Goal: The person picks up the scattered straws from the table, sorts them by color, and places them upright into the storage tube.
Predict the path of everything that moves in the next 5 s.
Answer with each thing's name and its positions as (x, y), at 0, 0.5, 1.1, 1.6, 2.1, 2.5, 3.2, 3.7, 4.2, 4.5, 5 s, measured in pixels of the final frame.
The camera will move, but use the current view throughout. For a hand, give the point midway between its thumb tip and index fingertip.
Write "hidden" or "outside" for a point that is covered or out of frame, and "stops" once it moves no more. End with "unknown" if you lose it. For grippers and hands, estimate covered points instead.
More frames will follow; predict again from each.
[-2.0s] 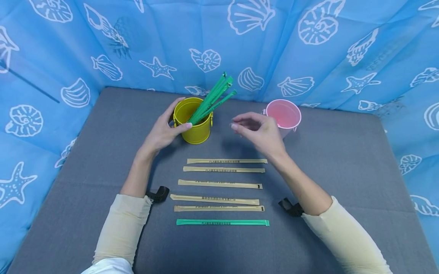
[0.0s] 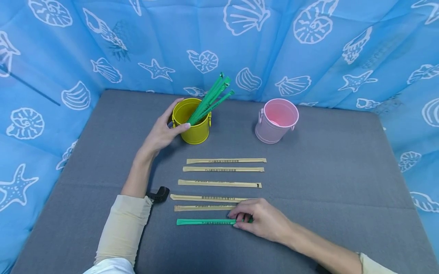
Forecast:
green wrapped straw: (222, 222) (222, 224) (222, 222) (222, 214) (222, 177) (228, 147) (227, 125) (230, 119) (225, 111) (220, 106) (219, 108)
right hand: (236, 222) (231, 228) (232, 226) (234, 214) (240, 181) (248, 154) (245, 132) (253, 121) (247, 109) (245, 105) (237, 99)

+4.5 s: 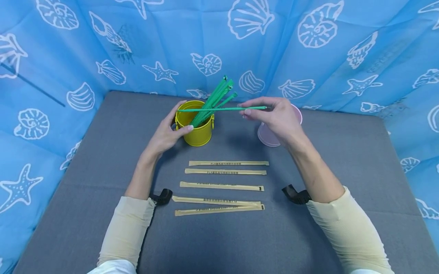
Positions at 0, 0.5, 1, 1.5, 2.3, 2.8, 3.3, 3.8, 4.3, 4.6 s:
green wrapped straw: (223, 109) (222, 111) (214, 111) (217, 109) hidden hidden hidden hidden hidden hidden
left hand: (194, 114) (194, 114) (193, 114) (188, 118) (201, 155) (210, 161) (210, 165) (210, 164) (210, 160) (212, 158)
right hand: (248, 109) (240, 102) (226, 106) (241, 112) (283, 111) (293, 108) (291, 113) stops

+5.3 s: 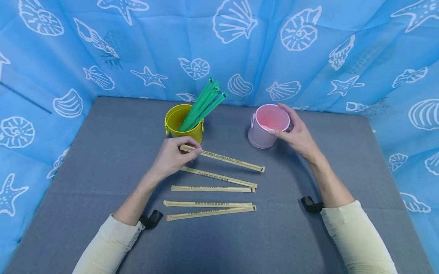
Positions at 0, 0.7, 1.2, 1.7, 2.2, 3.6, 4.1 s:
tan paper-wrapped straw: (223, 158) (226, 128) (229, 118) (237, 117) (250, 121) (254, 119) (254, 119)
left hand: (205, 150) (202, 123) (208, 110) (225, 110) (242, 112) (238, 118) (217, 154)

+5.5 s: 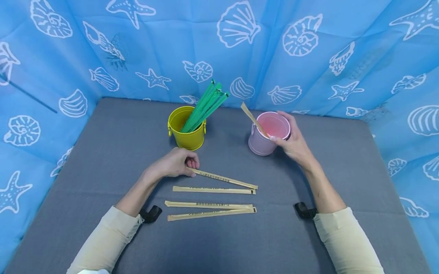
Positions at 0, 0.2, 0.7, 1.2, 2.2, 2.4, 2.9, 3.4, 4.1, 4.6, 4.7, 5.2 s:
tan paper-wrapped straw: (219, 178) (221, 175) (224, 175) (222, 164) (243, 119) (246, 120) (251, 123) (254, 119) stops
left hand: (201, 173) (201, 172) (204, 165) (207, 153) (229, 112) (234, 114) (248, 117) (255, 119) (226, 144) (201, 162) (197, 168) (190, 181)

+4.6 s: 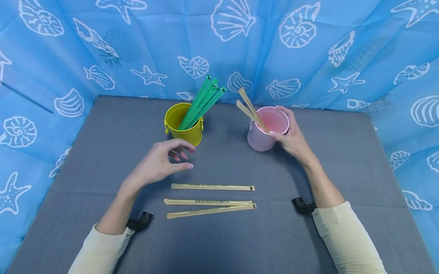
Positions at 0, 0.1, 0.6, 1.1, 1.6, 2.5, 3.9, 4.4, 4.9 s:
tan paper-wrapped straw: (213, 187) (213, 187) (213, 187) (213, 187) (220, 178) (215, 155) (235, 109) (242, 115) (250, 115)
left hand: (198, 160) (194, 165) (188, 179) (188, 182) (192, 179) (194, 144) (221, 103) (236, 109) (249, 108)

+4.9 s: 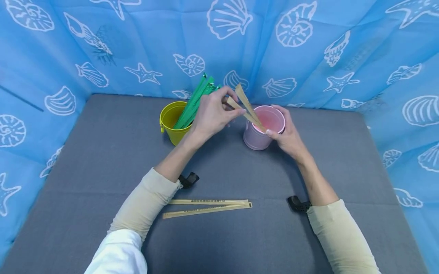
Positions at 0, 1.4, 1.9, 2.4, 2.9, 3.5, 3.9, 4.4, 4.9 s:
left hand: (245, 107) (221, 123) (208, 142) (194, 160) (190, 188) (181, 197) (179, 202) (181, 200) (186, 192)

